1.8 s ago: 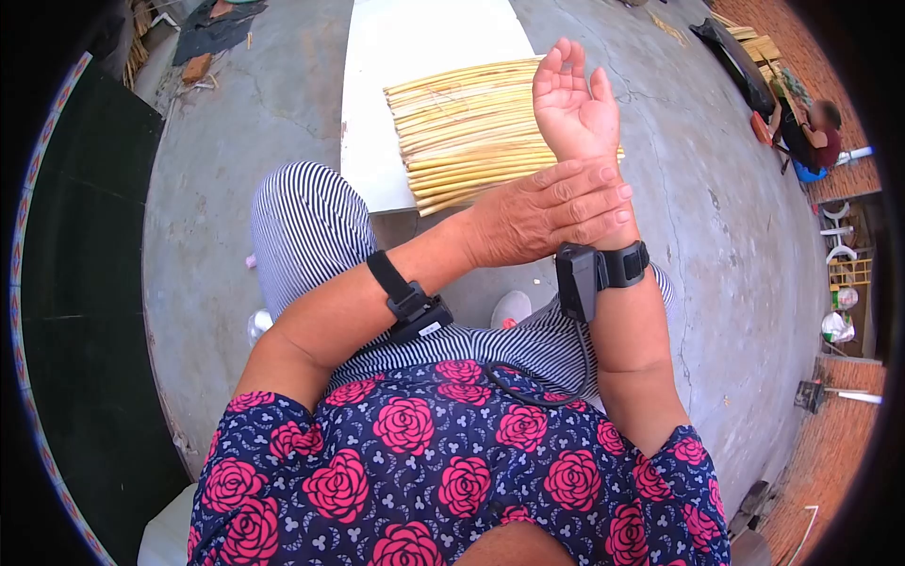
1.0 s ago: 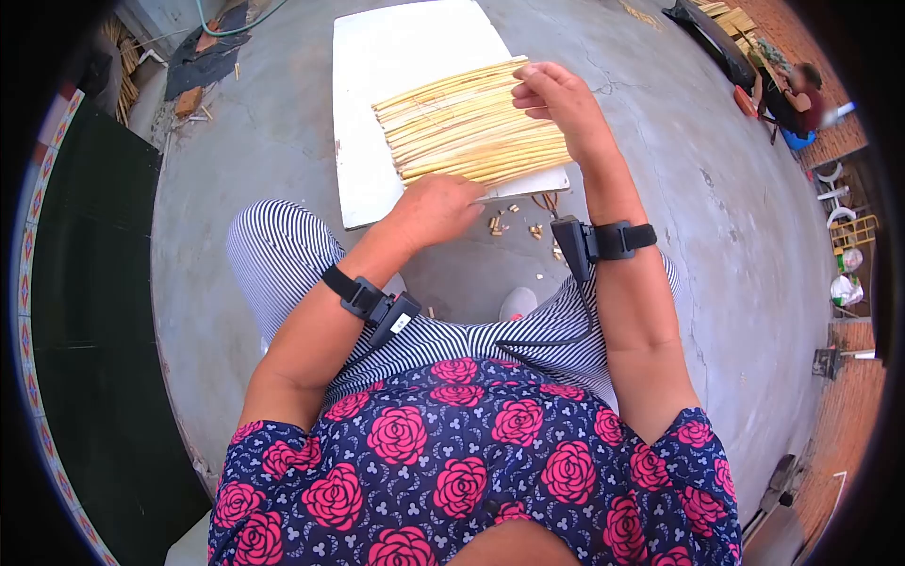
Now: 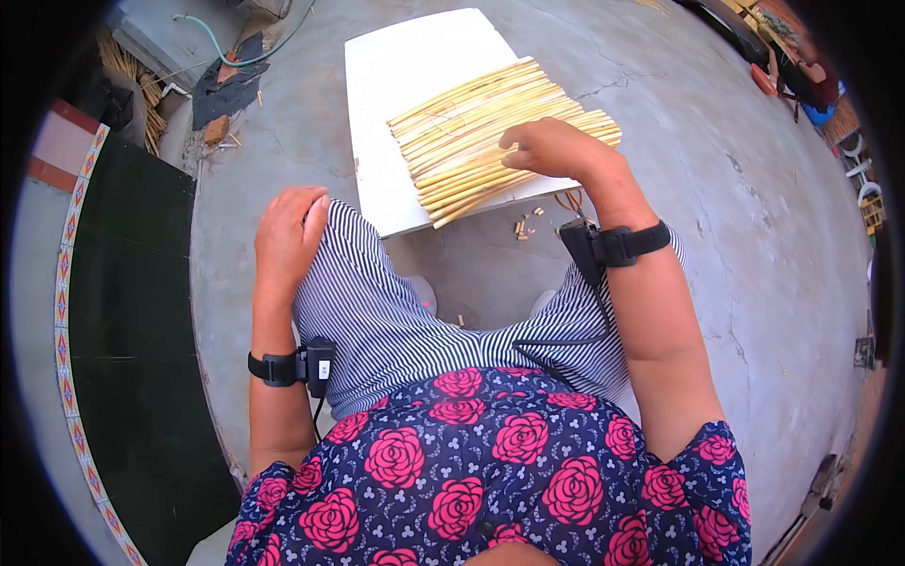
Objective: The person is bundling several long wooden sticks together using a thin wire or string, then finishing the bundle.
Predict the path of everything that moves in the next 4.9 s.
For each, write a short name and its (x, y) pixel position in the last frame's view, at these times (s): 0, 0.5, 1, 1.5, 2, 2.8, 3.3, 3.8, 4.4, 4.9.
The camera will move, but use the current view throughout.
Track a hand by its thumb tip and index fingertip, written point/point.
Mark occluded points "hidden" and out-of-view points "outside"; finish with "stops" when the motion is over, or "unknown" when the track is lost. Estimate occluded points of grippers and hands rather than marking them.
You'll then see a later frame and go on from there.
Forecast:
left hand: (322, 203)/(319, 193) (277, 263)/(264, 244) (321, 241)/(311, 220) (405, 211)/(398, 171) (522, 193)/(519, 140) (493, 174)/(492, 132) (487, 195)/(494, 144) (356, 229)/(350, 202) (303, 254)/(294, 224) (309, 177)/(341, 174)
right hand: (511, 161)/(507, 146) (511, 141)/(512, 128) (538, 143)/(538, 129) (569, 157)/(570, 143) (572, 169)/(571, 154) (590, 169)/(587, 158) (576, 174)/(574, 161) (571, 169)/(568, 157) (544, 160)/(542, 147) (514, 161)/(511, 149)

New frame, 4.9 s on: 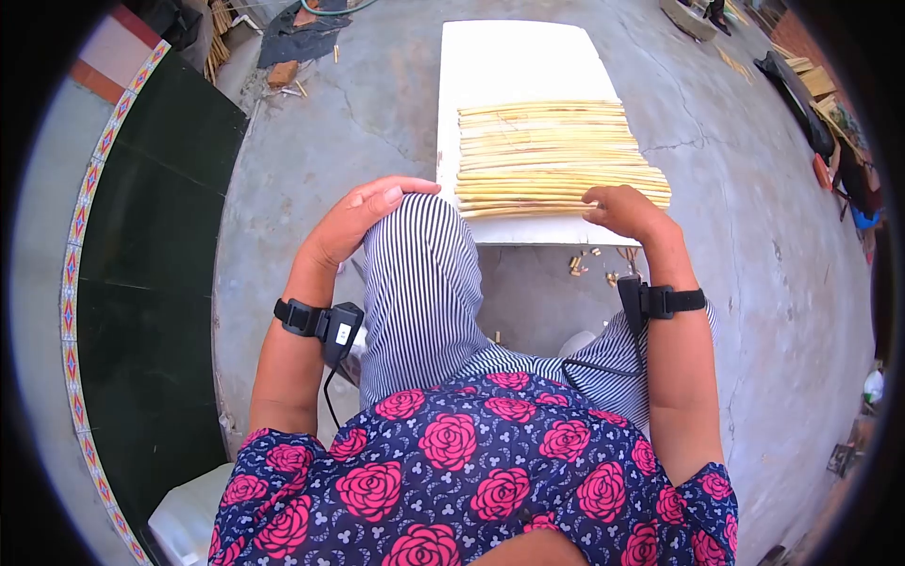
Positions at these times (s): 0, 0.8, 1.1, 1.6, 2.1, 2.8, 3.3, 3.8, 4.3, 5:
thin string with needle: hidden (514, 128) (514, 128) (514, 128) (508, 136) (505, 135) (506, 136) (506, 137) (526, 78) (514, 139)
left hand: (403, 190)/(431, 190) (458, 98)/(459, 98) (470, 110)/(468, 100) (472, 110)/(473, 101) (474, 113)/(477, 103) (476, 119)/(478, 112) (475, 117)/(477, 111) (475, 119)/(479, 108) (475, 121)/(479, 109) (486, 125)/(490, 115)
right hand: (590, 216)/(589, 200) (580, 202)/(577, 178) (576, 200)/(574, 183) (516, 119)/(519, 117) (519, 122)/(523, 122) (517, 131)/(519, 133) (512, 136)/(515, 139) (523, 118)/(524, 122) (575, 42)/(569, 42) (530, 125)/(530, 129)

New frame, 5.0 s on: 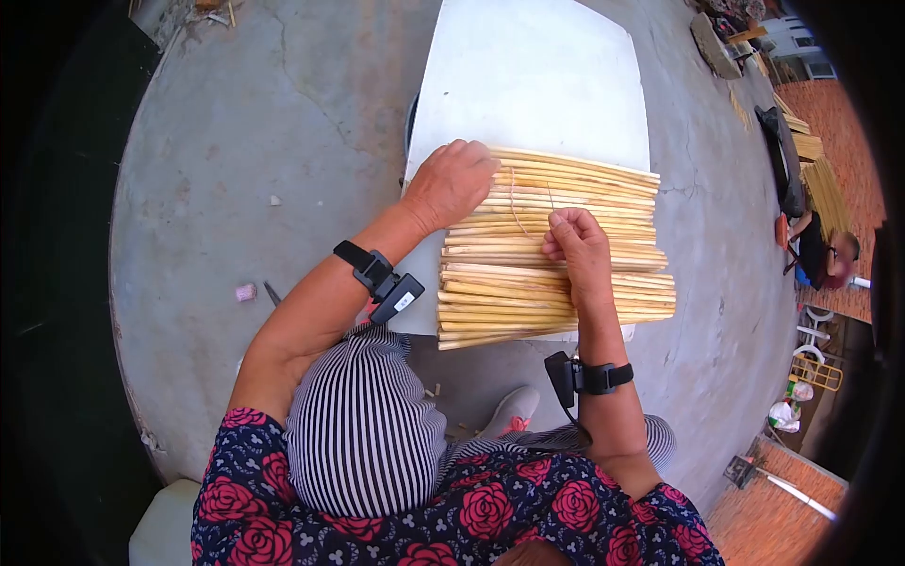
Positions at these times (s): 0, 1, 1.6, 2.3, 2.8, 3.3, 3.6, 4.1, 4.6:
bundle of long wooden sticks: (552, 246) (542, 259) stops
thin string with needle: (522, 224) (508, 219) (505, 216) (503, 212) (501, 212) (501, 217) (501, 220) stops
left hand: (483, 181)/(493, 166) (470, 166)/(478, 160) (467, 167)/(483, 160) stops
right hand: (555, 214)/(551, 219) (518, 180)/(516, 176) (508, 194)/(506, 181) (505, 191)/(504, 180) (505, 192)/(502, 180) (505, 191)/(499, 180) (506, 187)/(497, 183) (506, 178)/(500, 182) (502, 180)/(499, 181)

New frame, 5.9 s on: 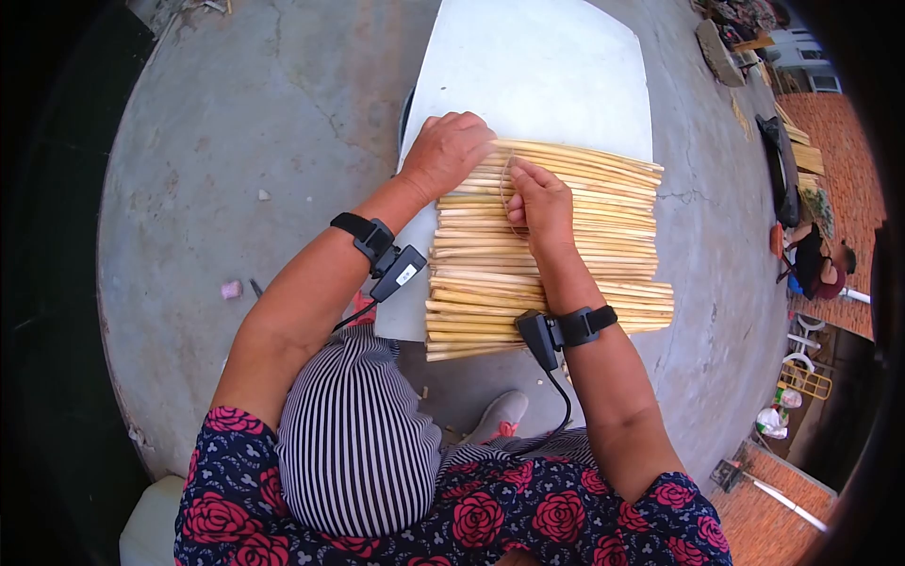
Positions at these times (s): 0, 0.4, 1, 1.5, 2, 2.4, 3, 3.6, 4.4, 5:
thin string with needle: (503, 198) (504, 203) (509, 199) (509, 194) (512, 173) (523, 127) (550, 82) (552, 72) (529, 229) (521, 206)
left hand: (488, 149)/(489, 139) (486, 153)/(487, 144) (485, 152)/(496, 140) (481, 154)/(495, 146) (479, 159)/(499, 153) (481, 158)/(499, 154) (482, 159)/(496, 157) (484, 167)/(498, 155) (480, 146)/(481, 141) (476, 151)/(490, 141)
right hand: (515, 169)/(509, 165) (510, 152)/(507, 164) (526, 130)/(535, 131) (495, 128)/(505, 133) (513, 84)/(521, 93) (575, 37)/(563, 44) outside outside (604, 168)/(596, 181) (524, 165)/(524, 169)

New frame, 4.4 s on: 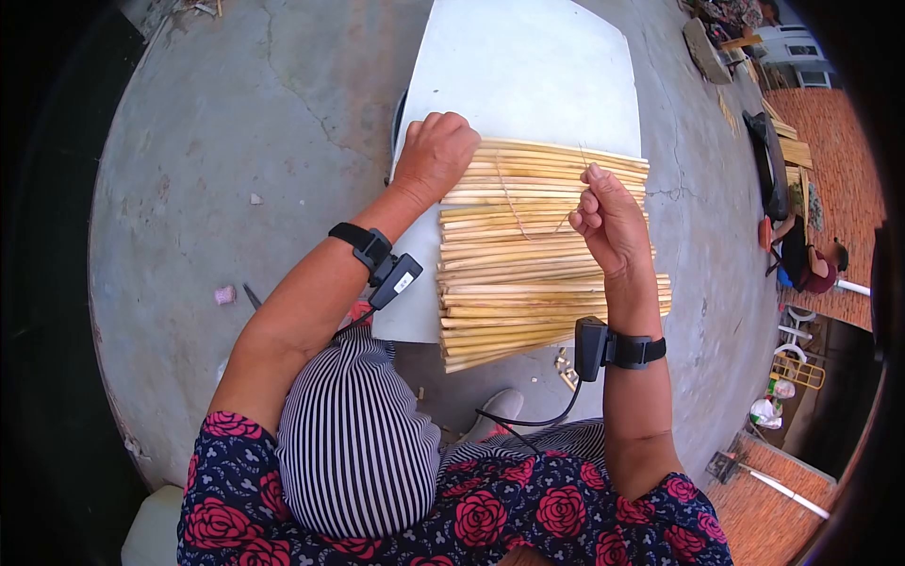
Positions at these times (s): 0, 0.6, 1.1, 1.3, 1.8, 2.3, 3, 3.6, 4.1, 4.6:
thin string with needle: (522, 226) (512, 205) (504, 191) (503, 193) (508, 207) (508, 207) (504, 201) (501, 193) stops
right hand: (595, 166)/(586, 178) (515, 164)/(514, 169) (506, 178)/(506, 168) (507, 178)/(505, 169) (512, 170)/(504, 169) (511, 165)/(505, 170) (509, 169)/(502, 160) (503, 167)/(501, 162) (502, 164)/(499, 159) (497, 160)/(499, 162)

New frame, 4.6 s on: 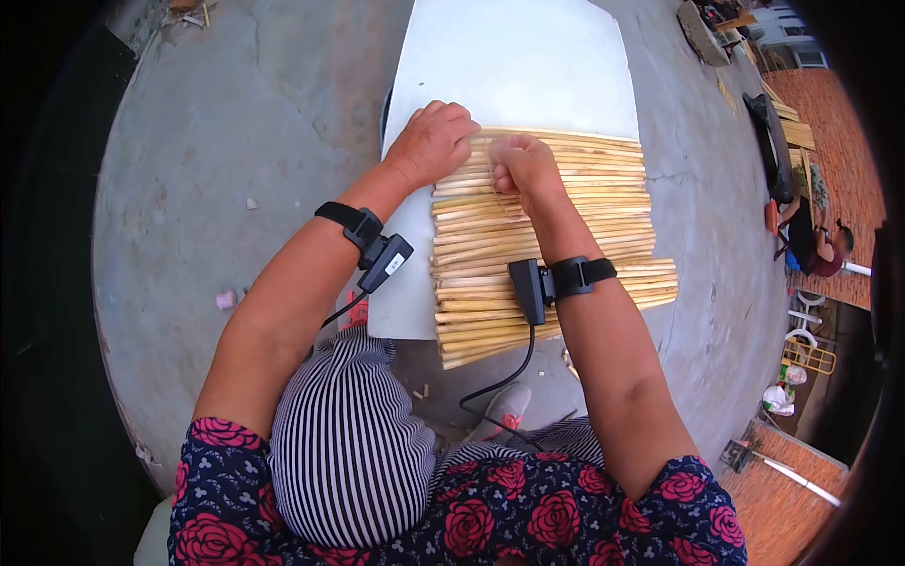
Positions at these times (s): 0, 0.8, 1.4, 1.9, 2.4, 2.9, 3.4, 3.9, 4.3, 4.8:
bundle of long wooden sticks: (544, 241) (679, 352) stops
thin string with needle: (493, 181) (521, 185) hidden hidden hidden hidden hidden hidden hidden hidden
silver ring thimble: hidden (643, 212) (683, 564) outside (670, 565) (668, 564) outside outside (660, 541) (652, 544)
left hand: (461, 140)/(474, 129) (512, 124)/(518, 115) outside outside outside outside outside outside/(697, 557) outside/(677, 544) outside/(669, 543)
right hand: (489, 147)/(492, 149) (610, 254)/(611, 218) (629, 549)/outside (614, 564)/outside (608, 558)/outside (606, 552)/outside (623, 559)/outside (627, 542)/(641, 563) (614, 541)/(627, 553) (600, 550)/(614, 561)

